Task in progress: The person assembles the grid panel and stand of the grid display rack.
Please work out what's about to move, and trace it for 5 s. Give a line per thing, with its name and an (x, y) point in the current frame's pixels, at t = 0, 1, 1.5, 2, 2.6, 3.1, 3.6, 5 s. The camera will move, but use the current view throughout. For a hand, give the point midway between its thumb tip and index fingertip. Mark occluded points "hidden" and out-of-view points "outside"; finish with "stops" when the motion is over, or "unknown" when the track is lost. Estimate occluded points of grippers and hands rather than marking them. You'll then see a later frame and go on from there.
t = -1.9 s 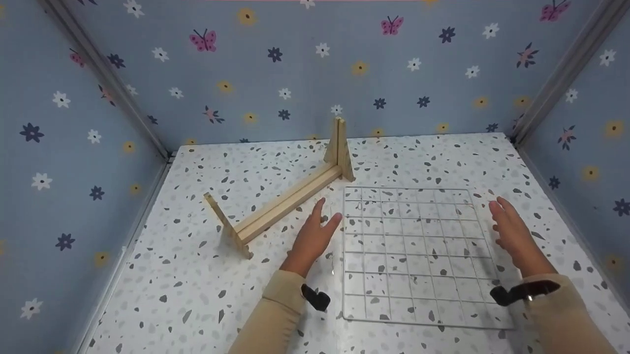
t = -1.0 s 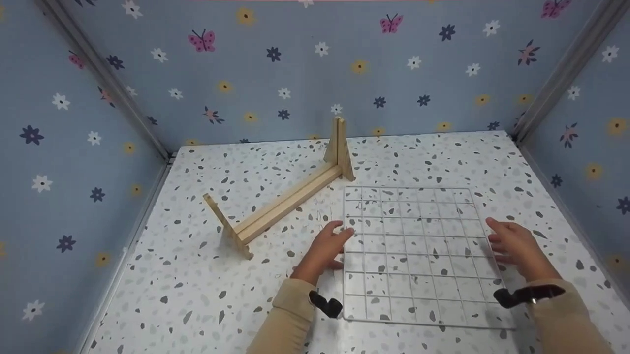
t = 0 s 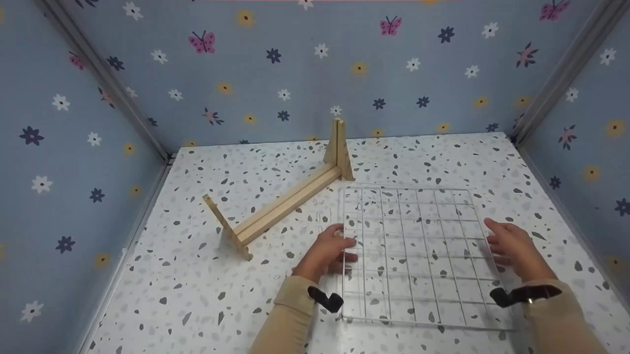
white wire grid panel: (416, 246) (417, 246) (417, 246) (415, 242) (410, 237) (409, 230) (410, 217) (409, 190)
left hand: (342, 227) (343, 231) (341, 230) (340, 227) (333, 221) (331, 211) (328, 199) (325, 177)
right hand: (483, 220) (484, 219) (486, 221) (480, 226) (472, 228) (472, 216) (476, 205) (483, 177)

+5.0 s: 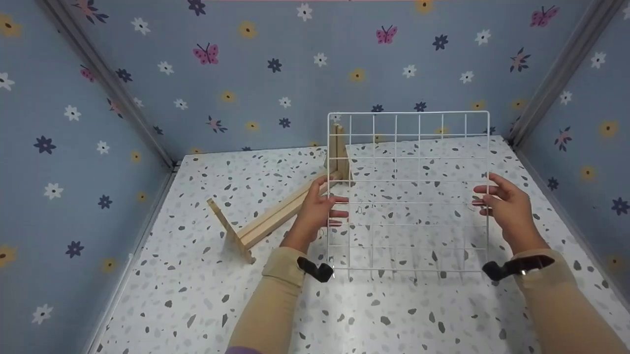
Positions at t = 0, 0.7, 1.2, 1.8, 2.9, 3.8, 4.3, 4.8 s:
white wire grid panel: (408, 193) (408, 186) stops
right hand: (480, 179) (482, 173) (483, 169) (479, 169) (483, 170) (497, 170) (443, 178) (412, 180)

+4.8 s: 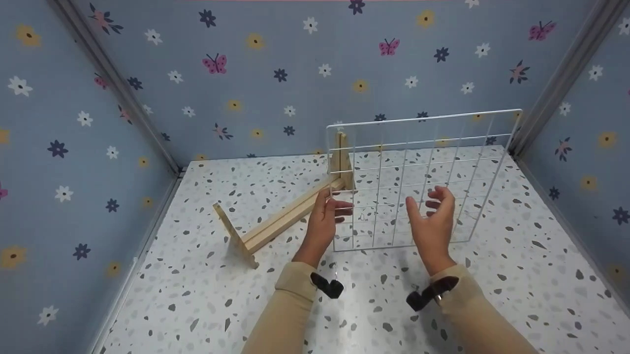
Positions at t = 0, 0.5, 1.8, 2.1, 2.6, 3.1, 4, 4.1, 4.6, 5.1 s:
white wire grid panel: (412, 189) (413, 188) (415, 188) (416, 188) (416, 187) (420, 184) (433, 175) (434, 174) (442, 173) (447, 172)
left hand: (331, 189) (331, 189) (332, 189) (332, 189) (332, 190) (332, 189) (283, 186) (276, 183) (233, 172) (205, 172)
right hand: (414, 187) (407, 185) (402, 183) (400, 185) (400, 185) (405, 180) (417, 172) (419, 171) (428, 170) (432, 168)

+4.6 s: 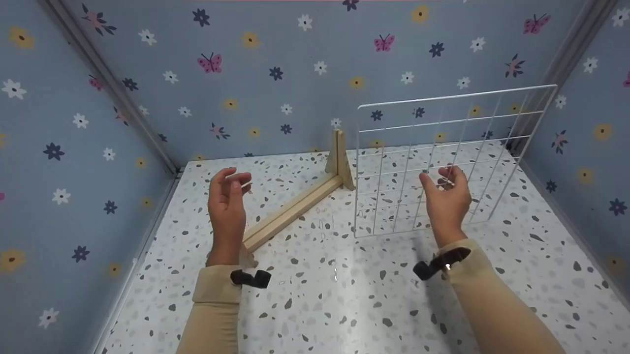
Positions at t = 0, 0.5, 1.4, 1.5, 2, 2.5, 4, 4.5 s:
white wire grid panel: (439, 168) (444, 167) (448, 165) (447, 165) (451, 165) (450, 167) (450, 157) (449, 154)
wooden rack stand: (292, 211) (292, 211) (292, 211) (292, 211) (292, 212) (293, 212) (334, 204) (346, 203)
left hand: (230, 171) (202, 172) (224, 193) (223, 193) (212, 202) (212, 206) (265, 194) (278, 194)
right hand: (424, 166) (429, 163) (432, 160) (432, 160) (435, 161) (435, 162) (434, 155) (435, 151)

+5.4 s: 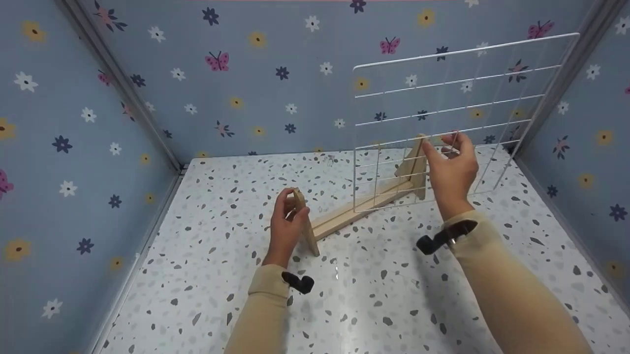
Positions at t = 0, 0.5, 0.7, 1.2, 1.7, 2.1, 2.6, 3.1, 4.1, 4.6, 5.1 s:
white wire grid panel: (442, 134) (433, 122) (428, 117) (417, 104) (403, 93) (386, 91) (378, 87) (378, 83) (378, 88) (377, 94) (376, 98)
right hand: (428, 134) (417, 123) (413, 117) (404, 103) (393, 93) (380, 89) (371, 87) (369, 84) (368, 90) (367, 96) (367, 100)

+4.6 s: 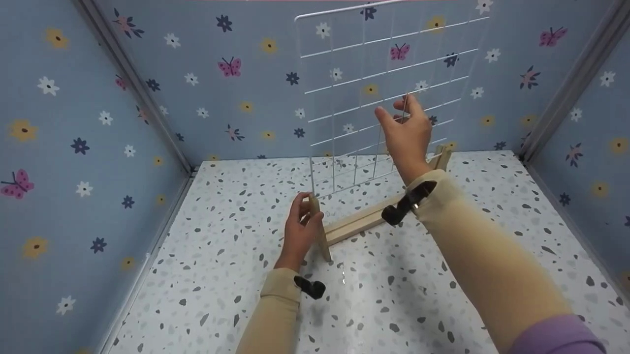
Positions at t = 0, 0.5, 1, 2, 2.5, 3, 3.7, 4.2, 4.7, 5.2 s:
white wire grid panel: (387, 99) (385, 104) (387, 111) (390, 116) (388, 117) (387, 118) (390, 120) stops
right hand: (377, 102) (377, 106) (375, 113) (378, 117) (377, 116) (375, 117) (377, 123) stops

